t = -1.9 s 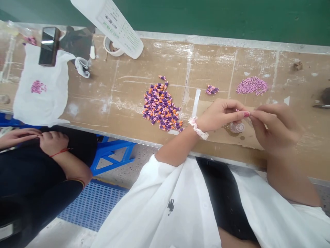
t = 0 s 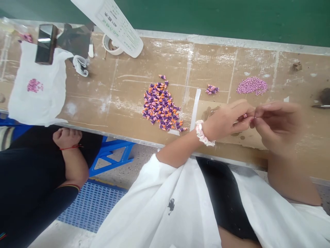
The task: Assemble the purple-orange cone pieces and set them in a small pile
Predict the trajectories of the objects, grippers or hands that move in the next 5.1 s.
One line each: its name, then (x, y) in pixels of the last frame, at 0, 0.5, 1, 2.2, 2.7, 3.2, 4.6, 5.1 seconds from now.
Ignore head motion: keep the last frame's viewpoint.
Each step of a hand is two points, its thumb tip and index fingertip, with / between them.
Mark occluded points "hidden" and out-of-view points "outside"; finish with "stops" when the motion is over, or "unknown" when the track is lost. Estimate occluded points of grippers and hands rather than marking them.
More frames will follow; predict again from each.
purple-orange cone piece: (245, 116) (246, 112) (239, 94) (254, 117) (254, 120) (253, 121) (233, 93) (231, 92)
thin glue applicator stick: hidden hidden hidden (261, 118) hidden hidden (255, 111) (252, 110)
left hand: (252, 119)/(247, 122) (255, 114)/(251, 117) (242, 95)/(239, 93) (262, 116)/(254, 118) (262, 119)/(254, 120) (262, 121)/(251, 122) (236, 93)/(233, 96) (233, 90)/(231, 94)
right hand: (249, 122)/(265, 108) (257, 120)/(268, 101) (242, 130)/(237, 110) (262, 120)/(285, 124) (257, 126)/(276, 135) (254, 128)/(267, 138) (259, 114)/(265, 111) (260, 114)/(256, 113)

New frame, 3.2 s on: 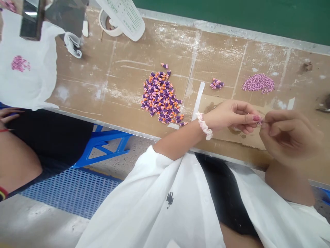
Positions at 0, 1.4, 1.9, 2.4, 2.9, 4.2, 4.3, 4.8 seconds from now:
purple-orange cone piece: (259, 120) (241, 89) (238, 87) (242, 87) (241, 90) (258, 104) (260, 106) (263, 111)
thin glue applicator stick: hidden (261, 110) (255, 109) (263, 114) (266, 117) (267, 107) (268, 107) hidden
left hand: (271, 120)/(256, 121) (244, 89)/(240, 92) (241, 86)/(237, 90) (246, 84)/(240, 88) (247, 83)/(242, 92) (263, 103)/(258, 102) (265, 106)/(260, 104) (262, 111)/(264, 111)
right hand: (259, 128)/(272, 138) (264, 113)/(271, 111) (263, 114)/(259, 112) (270, 117)/(266, 116) (273, 121)/(271, 121) (270, 113)/(274, 109) (264, 117)/(272, 113) (260, 119)/(266, 114)

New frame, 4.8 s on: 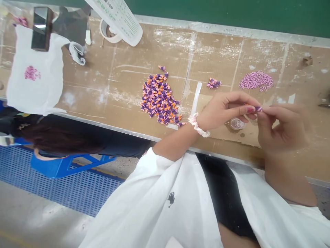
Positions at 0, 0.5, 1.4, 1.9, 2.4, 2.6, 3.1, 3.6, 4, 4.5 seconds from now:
purple-orange cone piece: (258, 109) (259, 111) (245, 92) hidden hidden hidden (203, 99) (208, 111) (204, 97) hidden
thin glue applicator stick: hidden hidden (274, 105) (275, 101) (270, 98) (276, 96) (286, 94) (283, 96) (276, 95) (274, 96)
left hand: (257, 109)/(259, 109) (253, 110)/(260, 111) (243, 91)/(244, 92) (219, 95)/(219, 99) unknown
right hand: (257, 117)/(261, 112) (258, 116)/(263, 112) (272, 111)/(277, 105) (276, 109)/(277, 106) (273, 103)/(270, 105) (280, 102)/(276, 104) (291, 101)/(285, 100) (285, 103)/(279, 100) (279, 101)/(273, 103) (280, 99)/(270, 102)

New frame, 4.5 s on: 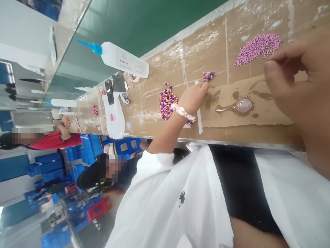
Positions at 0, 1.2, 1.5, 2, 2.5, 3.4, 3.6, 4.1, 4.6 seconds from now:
purple-orange cone piece: hidden (205, 109) (204, 111) (217, 124) (200, 86) (201, 66) (201, 61) stops
thin glue applicator stick: (265, 60) (271, 53) (267, 54) (263, 58) hidden hidden hidden hidden hidden
left hand: (204, 92)/(205, 92) (204, 110)/(200, 108) (204, 112)/(198, 110) (212, 126)/(210, 123) (202, 89)/(203, 87) (223, 21)/(223, 26) (199, 44)/(202, 46) (203, 88)/(214, 86) (204, 88)/(215, 88)
right hand: (270, 62)/(267, 67) (281, 55)/(270, 58) (273, 59)/(267, 61) (268, 64)/(262, 61) (267, 68)/(262, 70) (270, 62)/(268, 66) (269, 63)/(267, 66) (264, 67)/(261, 69) (268, 63)/(268, 63)

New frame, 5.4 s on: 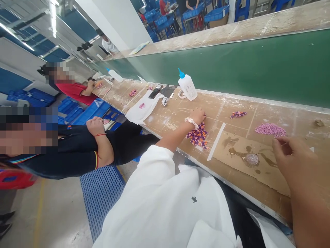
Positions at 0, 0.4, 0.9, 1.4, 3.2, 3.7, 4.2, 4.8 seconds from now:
purple-orange cone piece: hidden hidden (202, 112) (244, 124) hidden hidden (270, 152) (267, 148)
left hand: (206, 117)/(203, 116) (206, 115)/(203, 115) (202, 113)/(202, 113) (244, 124)/(250, 119) unknown

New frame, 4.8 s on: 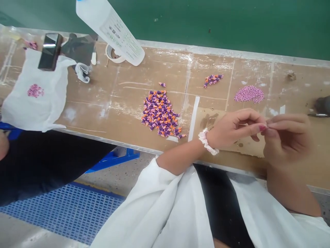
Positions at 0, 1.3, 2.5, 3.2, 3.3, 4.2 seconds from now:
purple-orange cone piece: (265, 129) (261, 131) (258, 130) hidden hidden (235, 98)
left hand: (270, 132)/(263, 129) (259, 128)/(263, 130) (255, 131)/(260, 137) (256, 132)/(260, 138) (256, 131)/(260, 138) (240, 100)/(246, 92)
right hand: (261, 128)/(268, 126) (262, 129)/(266, 131) (257, 132)/(262, 136) (258, 135)/(265, 139) (258, 134)/(265, 138) (245, 136)/(249, 138)

